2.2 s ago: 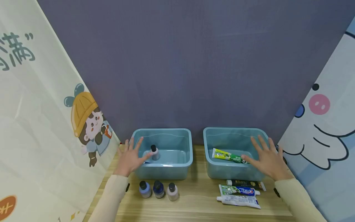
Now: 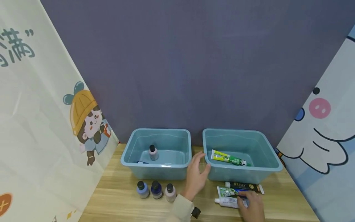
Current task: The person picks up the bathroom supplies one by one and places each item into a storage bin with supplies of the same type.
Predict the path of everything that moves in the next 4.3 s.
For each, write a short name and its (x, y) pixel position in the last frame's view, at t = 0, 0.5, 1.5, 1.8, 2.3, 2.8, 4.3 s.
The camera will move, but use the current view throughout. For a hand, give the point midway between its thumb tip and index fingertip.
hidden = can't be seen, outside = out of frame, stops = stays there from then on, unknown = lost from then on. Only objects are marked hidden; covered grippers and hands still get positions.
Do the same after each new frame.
right hand: (241, 198) (238, 203) (236, 207) (236, 208) (237, 211) (237, 211) (241, 203)

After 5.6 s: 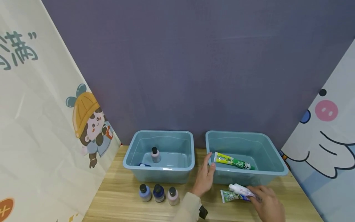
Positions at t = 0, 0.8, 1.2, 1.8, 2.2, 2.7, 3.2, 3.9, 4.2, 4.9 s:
toothpaste tube with white back and blue-green front: (247, 192) (252, 184) (253, 180) (253, 172) (252, 166) (249, 160) (247, 155) (245, 151) (243, 151) (242, 149)
right hand: (251, 196) (257, 187) (259, 183) (260, 175) (258, 169) (253, 161) (252, 158) (249, 154) (248, 154) (246, 151)

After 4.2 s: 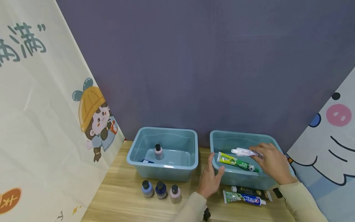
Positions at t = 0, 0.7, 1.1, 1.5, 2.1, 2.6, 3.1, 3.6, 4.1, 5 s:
toothpaste tube with white back and blue-green front: (248, 152) (247, 150) (246, 150) (246, 149) (243, 148) (241, 148) (240, 148) (241, 147) (241, 148) (234, 149)
right hand: (253, 156) (251, 153) (250, 152) (249, 151) (247, 151) (244, 151) (243, 150) (245, 150) (245, 149) (245, 143)

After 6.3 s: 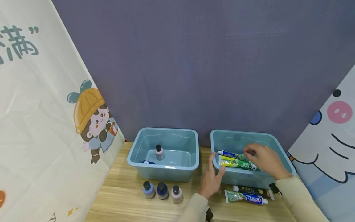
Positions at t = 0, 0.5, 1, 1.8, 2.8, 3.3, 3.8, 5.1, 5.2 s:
right hand: (247, 155) (255, 169) (261, 179) (248, 197) (246, 201) (246, 204) (246, 206) (248, 203) (249, 202)

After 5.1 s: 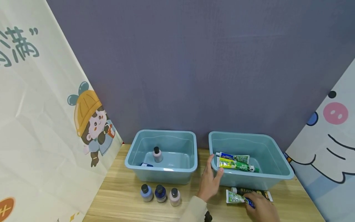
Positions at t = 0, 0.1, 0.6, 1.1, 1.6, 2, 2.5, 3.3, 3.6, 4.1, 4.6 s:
blue and green Crest toothpaste tube: (246, 200) (247, 199) (248, 197) (250, 194) (253, 191) (253, 189) (254, 185) (254, 180) (254, 178) (252, 172) (250, 168)
right hand: (247, 204) (248, 204) (251, 200) (253, 198) (255, 195) (256, 192) (257, 188) (259, 183) (258, 181) (255, 174) (253, 170)

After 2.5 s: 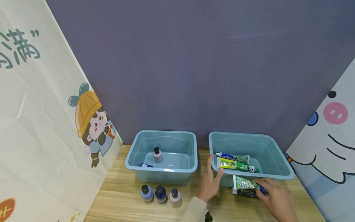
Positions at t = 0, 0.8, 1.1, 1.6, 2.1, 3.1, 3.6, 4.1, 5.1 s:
blue and green Crest toothpaste tube: (254, 185) (254, 181) (254, 178) (252, 173) (250, 168) (248, 160) (248, 156) (246, 152) (244, 151)
right hand: (257, 188) (259, 184) (258, 181) (255, 175) (254, 170) (253, 162) (252, 158) (250, 154) (248, 152)

